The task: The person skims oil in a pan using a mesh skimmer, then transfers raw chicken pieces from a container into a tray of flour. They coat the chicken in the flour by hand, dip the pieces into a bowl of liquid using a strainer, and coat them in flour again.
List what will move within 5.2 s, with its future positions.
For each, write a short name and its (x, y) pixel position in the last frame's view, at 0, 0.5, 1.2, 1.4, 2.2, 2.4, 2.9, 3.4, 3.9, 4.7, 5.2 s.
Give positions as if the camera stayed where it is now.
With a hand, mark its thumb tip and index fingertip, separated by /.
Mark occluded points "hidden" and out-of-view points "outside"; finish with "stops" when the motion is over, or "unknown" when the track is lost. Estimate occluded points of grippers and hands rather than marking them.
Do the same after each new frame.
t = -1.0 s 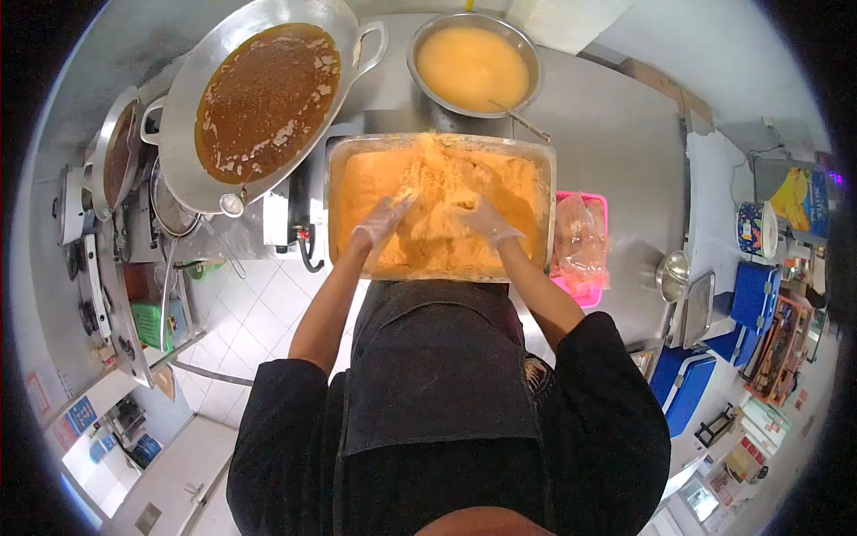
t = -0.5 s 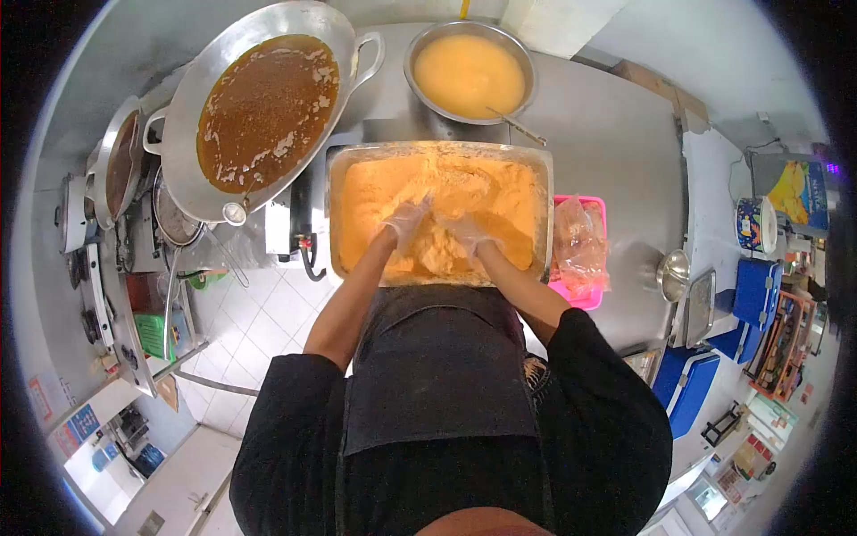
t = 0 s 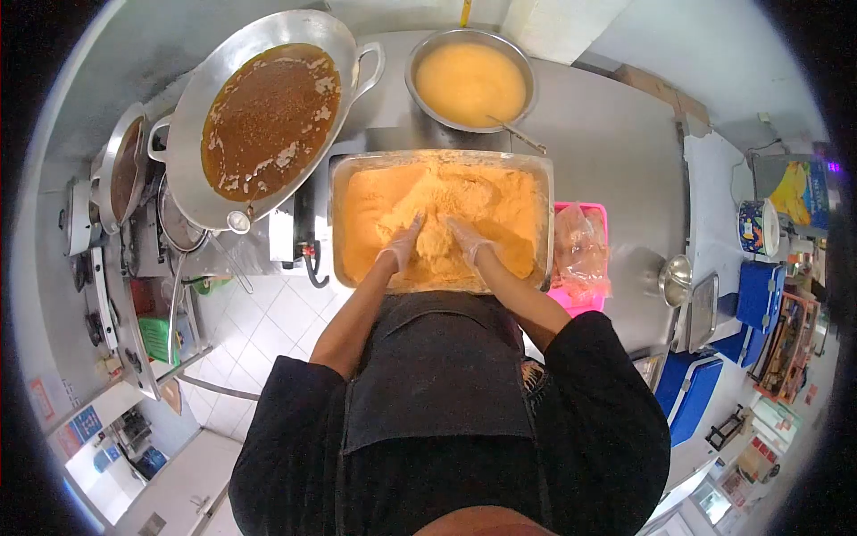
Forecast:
left hand: (422, 232)/(411, 221) (420, 185)/(414, 191) (432, 223)/(427, 214) (413, 210)/(408, 210) (402, 228)/(389, 225) (428, 217)/(422, 217) (409, 181)/(393, 188) (400, 223)/(384, 221) (400, 207)/(397, 207) (395, 236)/(392, 222) (401, 222)/(392, 220)
right hand: (445, 229)/(453, 221) (460, 176)/(470, 180) (452, 212)/(463, 216) (476, 214)/(469, 209) (474, 234)/(482, 227) (449, 225)/(454, 228) (477, 181)/(494, 181) (488, 217)/(495, 216) (462, 221)/(460, 212) (481, 238)/(486, 211) (475, 229)/(480, 205)

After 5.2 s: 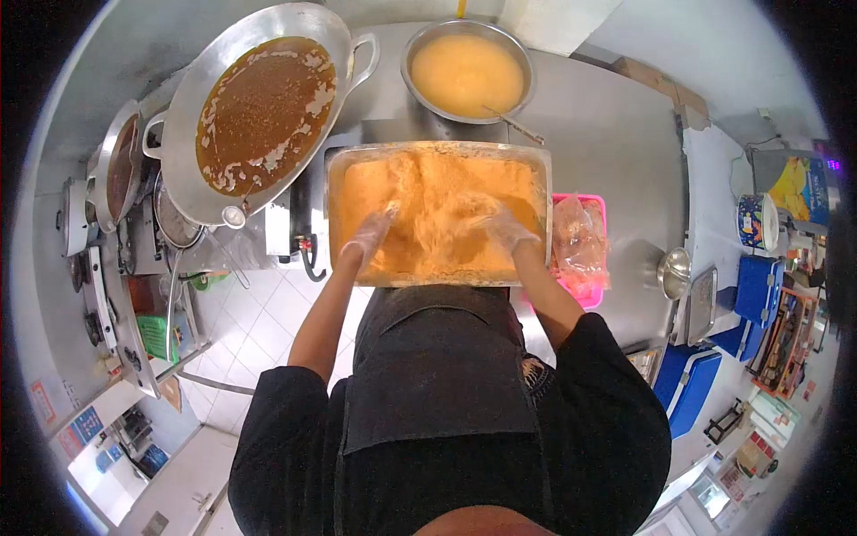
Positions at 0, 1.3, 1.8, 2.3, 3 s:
left hand: (397, 214)/(389, 212) (384, 220)/(381, 215) (391, 200)/(395, 199) (420, 212)/(411, 196) (411, 232)/(406, 214)
right hand: (472, 220)/(477, 197) (475, 209)/(485, 199) (463, 205)/(468, 197) (444, 210)/(453, 206) (439, 229)/(448, 207)

